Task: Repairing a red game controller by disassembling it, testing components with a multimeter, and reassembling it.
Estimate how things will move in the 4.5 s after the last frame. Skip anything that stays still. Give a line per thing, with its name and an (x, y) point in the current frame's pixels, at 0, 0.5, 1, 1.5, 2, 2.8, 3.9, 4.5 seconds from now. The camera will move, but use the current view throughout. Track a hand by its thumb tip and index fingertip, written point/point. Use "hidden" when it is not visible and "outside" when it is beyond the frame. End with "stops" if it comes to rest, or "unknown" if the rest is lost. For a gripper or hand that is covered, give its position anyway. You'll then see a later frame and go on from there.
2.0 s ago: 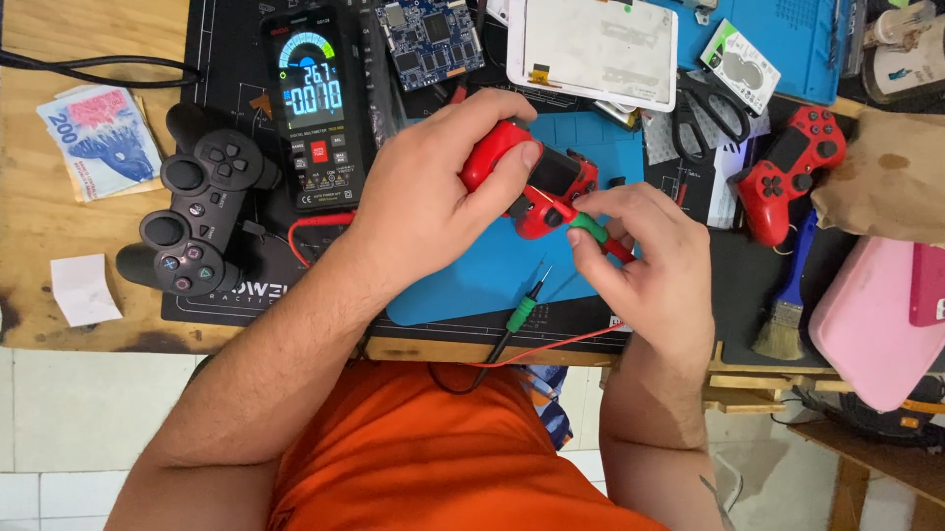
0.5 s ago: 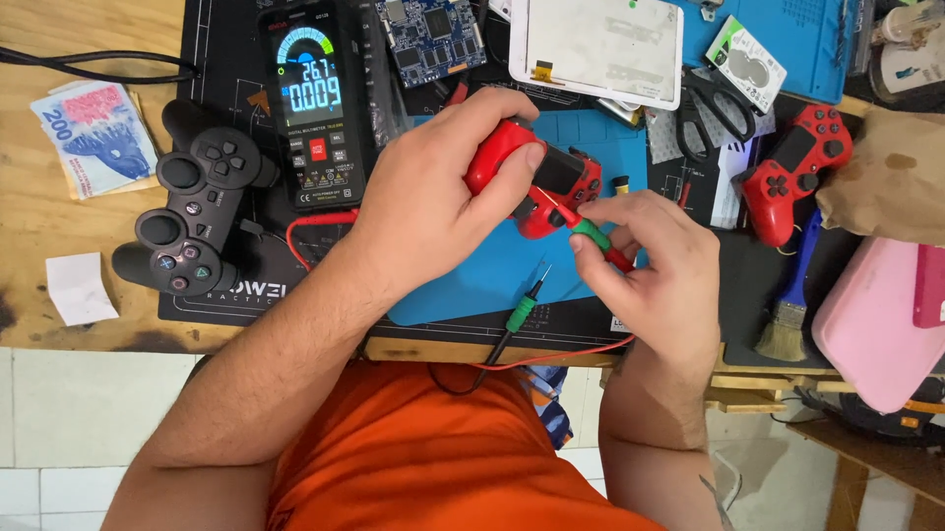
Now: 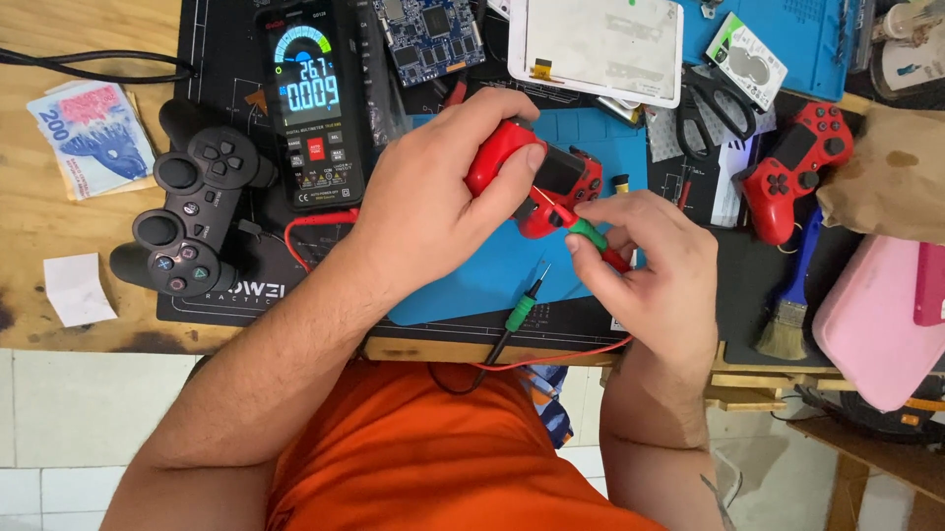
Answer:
red game controller: (539, 173) (538, 172) (539, 172) (539, 174) (542, 141) (543, 154) (596, 166) (609, 163)
red multimeter probe with green grip: (588, 233) (593, 232) (591, 233) (590, 237) (646, 203) (563, 231) stops
left hand: (532, 154)/(533, 120) (528, 147)/(531, 118) (528, 150)/(533, 119) (531, 150)/(531, 121) (485, 113)/(498, 66) (458, 110)/(485, 64) (509, 108)/(551, 116) (525, 149)/(557, 88)
right hand: (576, 230)/(582, 221) (585, 230)/(587, 218) (582, 231)/(584, 219) (577, 234)/(583, 222) (635, 207)/(645, 183) (617, 203)/(616, 207) (624, 211)/(718, 133) (635, 235)/(715, 125)

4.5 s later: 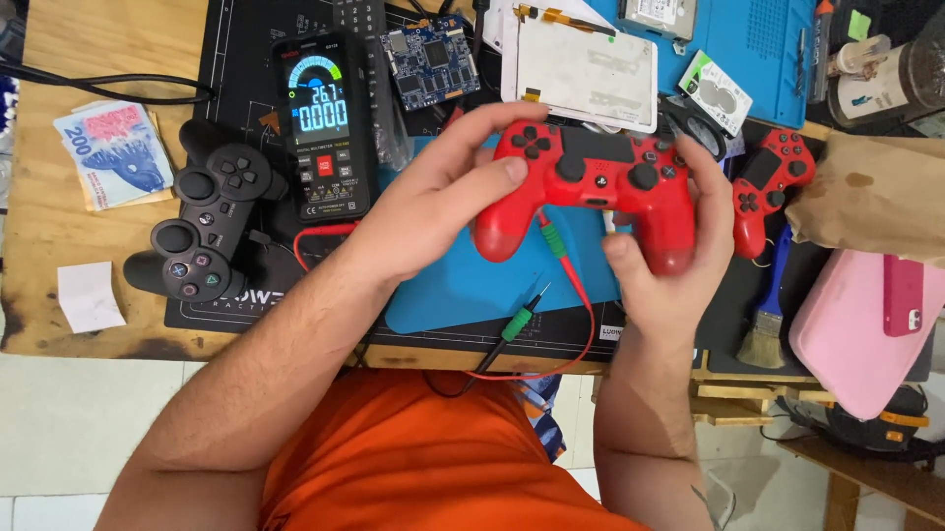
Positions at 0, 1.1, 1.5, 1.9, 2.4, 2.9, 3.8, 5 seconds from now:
red game controller: (594, 177) (601, 233) (596, 230) (589, 224) (618, 186) (600, 153) (614, 169) (593, 219)
left hand: (519, 165)/(547, 112) (519, 218)/(573, 201) (512, 200)/(560, 202) (516, 199)/(549, 195) (542, 195)/(536, 111) (529, 163)/(512, 99) (477, 147)/(528, 95) (531, 170)/(478, 207)
right hand: (618, 240)/(685, 145) (581, 253)/(673, 234) (576, 241)/(660, 240) (579, 239)/(649, 228) (649, 262)/(680, 162) (615, 206)/(662, 153) (645, 214)/(660, 159) (726, 230)/(697, 162)

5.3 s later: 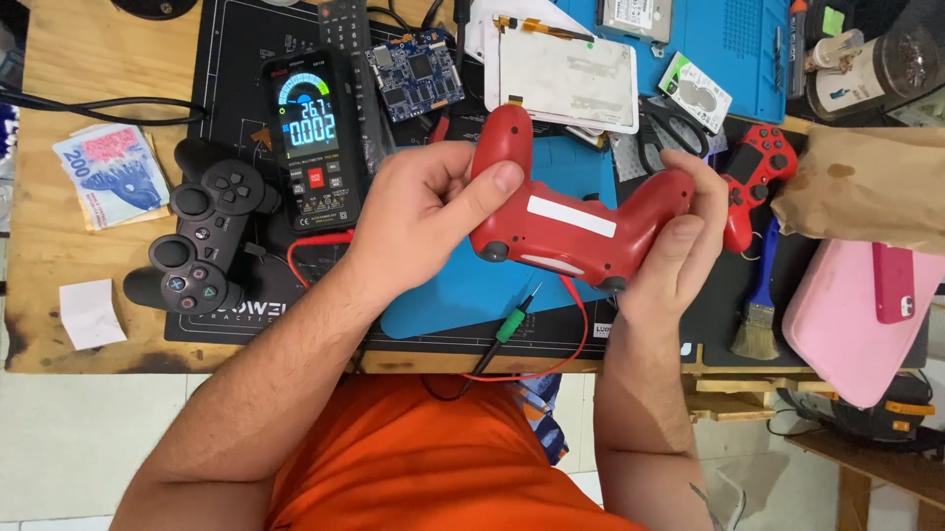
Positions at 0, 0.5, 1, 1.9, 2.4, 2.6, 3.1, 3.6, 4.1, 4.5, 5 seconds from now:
red game controller: (573, 220) (554, 224) (548, 175) (545, 171) (514, 212) (491, 195) (466, 197) (482, 176) (474, 181) stops
red game controller: (753, 177) (753, 177) (753, 177) (789, 154) (710, 220) (760, 223) (751, 241) (723, 230) (727, 231) (703, 220) (686, 219)
left hand: (509, 171)/(468, 217) (519, 188)/(474, 207) (485, 166)/(469, 178) (475, 195)/(477, 189) (460, 201)/(446, 185) (427, 188)/(421, 180) (444, 221)/(415, 186) (483, 257)/(491, 219) (475, 249)/(495, 227) (461, 240)/(501, 222) (435, 254)/(483, 229)
right hand: (693, 224)/(668, 159) (657, 222)/(648, 153) (730, 219)/(760, 206) (721, 196)/(748, 199) (656, 281)/(679, 266) (672, 299)/(697, 273) (784, 317)/(691, 276) (788, 316)/(677, 287) (787, 285)/(698, 300) (770, 277)/(682, 289) (667, 287)/(623, 256)

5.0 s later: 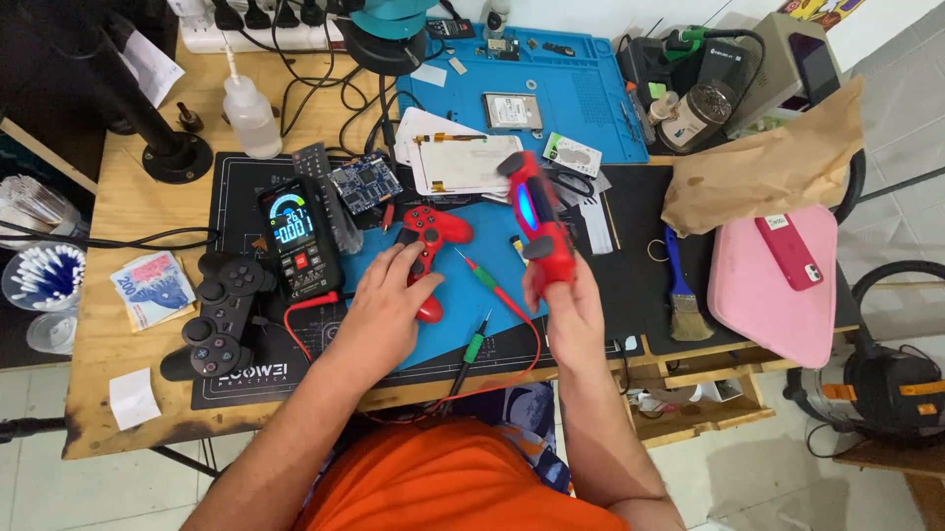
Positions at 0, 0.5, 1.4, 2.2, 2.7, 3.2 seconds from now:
red game controller: (537, 221) (627, 200) stops
right hand: (557, 276)/(531, 268) (607, 239)/(633, 227) (564, 248)/(583, 231) (480, 285)/(486, 285) (498, 278)/(506, 273) (579, 249)/(601, 227)

